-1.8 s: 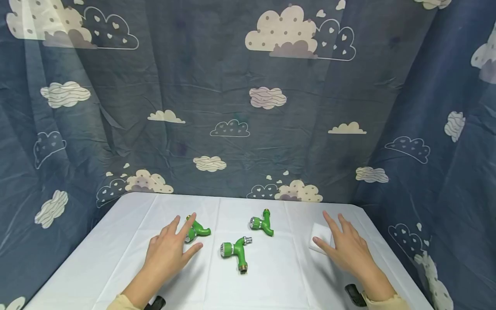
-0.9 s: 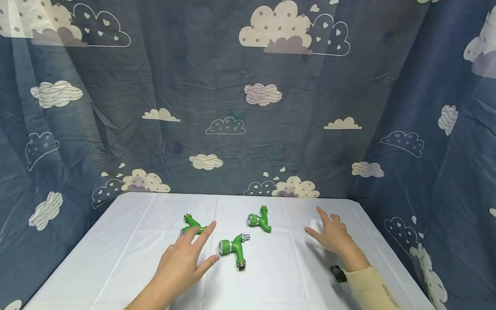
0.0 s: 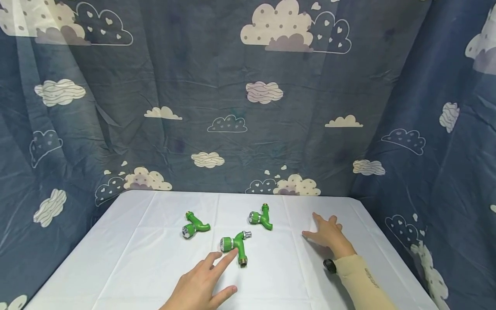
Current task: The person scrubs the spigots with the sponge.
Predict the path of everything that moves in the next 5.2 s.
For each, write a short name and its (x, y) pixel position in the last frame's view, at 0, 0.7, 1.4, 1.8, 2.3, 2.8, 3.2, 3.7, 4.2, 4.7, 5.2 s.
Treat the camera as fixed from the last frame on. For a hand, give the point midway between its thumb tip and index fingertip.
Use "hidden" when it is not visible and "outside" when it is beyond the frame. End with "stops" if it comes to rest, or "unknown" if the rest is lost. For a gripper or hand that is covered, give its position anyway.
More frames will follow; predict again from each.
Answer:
white sponge: hidden hidden (314, 219) (315, 219) (316, 220) (317, 222) (314, 223) (307, 225) (290, 226) (269, 230) (264, 235)
green spigot with chrome nozzle: (238, 244) (238, 244) (238, 244) (238, 244) (238, 244) (238, 243) (238, 243) (235, 240) (240, 233) (247, 233) (248, 234)
left hand: (246, 269) (239, 266) (228, 242) (231, 236) (237, 237) (238, 238) (238, 242) (236, 238) (237, 230) (242, 227) (244, 226)
right hand: (316, 222) (319, 220) (317, 212) (317, 212) (319, 212) (320, 214) (317, 217) (308, 218) (289, 218) (268, 229) (261, 237)

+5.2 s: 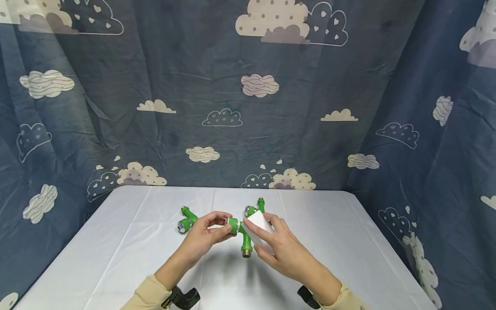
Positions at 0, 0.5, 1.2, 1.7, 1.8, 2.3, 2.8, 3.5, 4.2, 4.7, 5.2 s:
white sponge: (260, 229) (264, 223) (266, 221) (250, 233) (250, 233) (253, 229) (262, 221) (274, 212) (257, 222) (258, 221) (267, 213)
green spigot with chrome nozzle: (244, 229) (245, 229) (244, 225) (239, 219) (239, 219) (237, 226) (244, 229) stops
right hand: (257, 232) (262, 223) (263, 222) (250, 239) (249, 239) (252, 234) (259, 225) (272, 213) (255, 226) (257, 225) (266, 215)

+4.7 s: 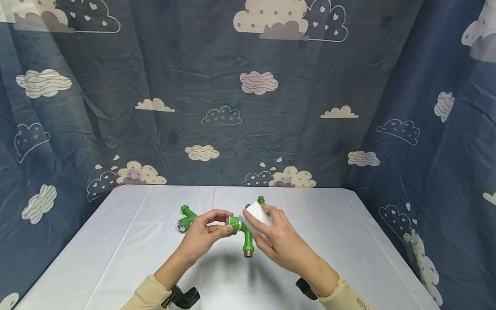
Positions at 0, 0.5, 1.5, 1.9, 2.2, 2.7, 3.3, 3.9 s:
white sponge: (258, 220) (267, 211) (268, 215) (265, 213) (263, 213) (256, 215) (248, 213) (243, 215)
green spigot with chrome nozzle: (243, 226) (243, 225) (246, 217) (247, 222) (244, 221) (240, 212) (237, 213) (229, 195)
left hand: (241, 220) (238, 220) (238, 220) (245, 227) (242, 226) (239, 216) (246, 215) (236, 208)
right hand: (256, 224) (266, 213) (275, 202) (271, 199) (269, 200) (260, 203) (255, 204) (246, 216)

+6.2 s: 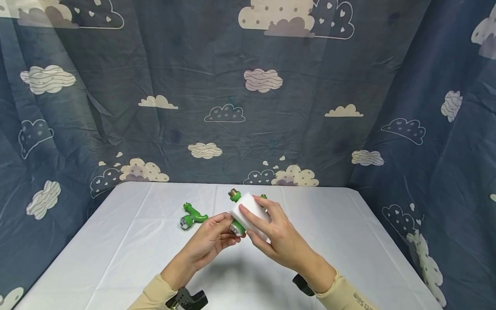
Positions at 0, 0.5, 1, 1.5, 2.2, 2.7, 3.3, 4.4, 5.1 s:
white sponge: (251, 215) (262, 208) (274, 202) (259, 216) (271, 210) (272, 206) (256, 215) (275, 204) (262, 215)
right hand: (252, 219) (263, 212) (274, 207) (258, 225) (271, 215) (272, 211) (255, 223) (273, 210) (261, 223)

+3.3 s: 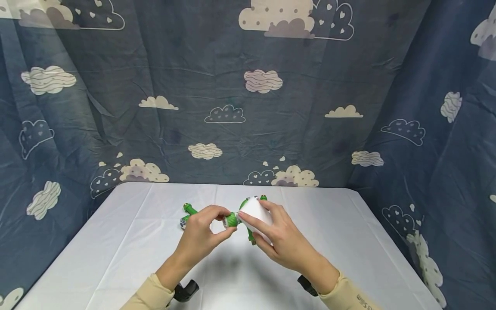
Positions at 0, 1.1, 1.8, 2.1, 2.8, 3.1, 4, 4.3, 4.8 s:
white sponge: (257, 215) (275, 205) (262, 216) (267, 212) (261, 218) (264, 214) (277, 204) (267, 211) (260, 218)
green spigot with chrome nozzle: (239, 217) (240, 214) (240, 219) (240, 220) (246, 225) (249, 225) (251, 227) stops
left hand: (241, 221) (237, 220) (237, 221) (237, 224) (245, 226) (246, 228) (245, 232) stops
right hand: (255, 224) (273, 211) (262, 224) (267, 218) (260, 226) (263, 222) (277, 210) (267, 218) (261, 225)

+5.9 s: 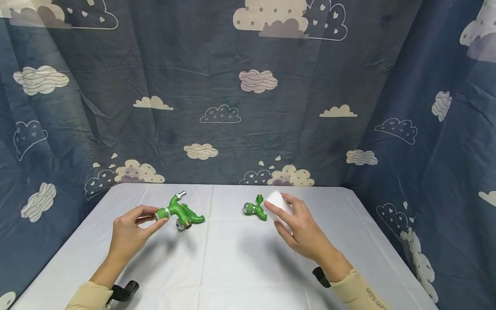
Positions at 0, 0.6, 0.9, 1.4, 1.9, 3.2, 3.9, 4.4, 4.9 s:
white sponge: (278, 207) (286, 207) (287, 208) (287, 208) (292, 207) (298, 207) stops
green spigot with chrome nozzle: (175, 208) (125, 220) (121, 226) stops
left hand: (171, 215) (123, 228) (118, 233) (120, 238) (120, 238) (184, 218) (193, 221) (193, 219) (197, 215)
right hand: (278, 212) (285, 213) (286, 214) (286, 213) (290, 208) (297, 208) stops

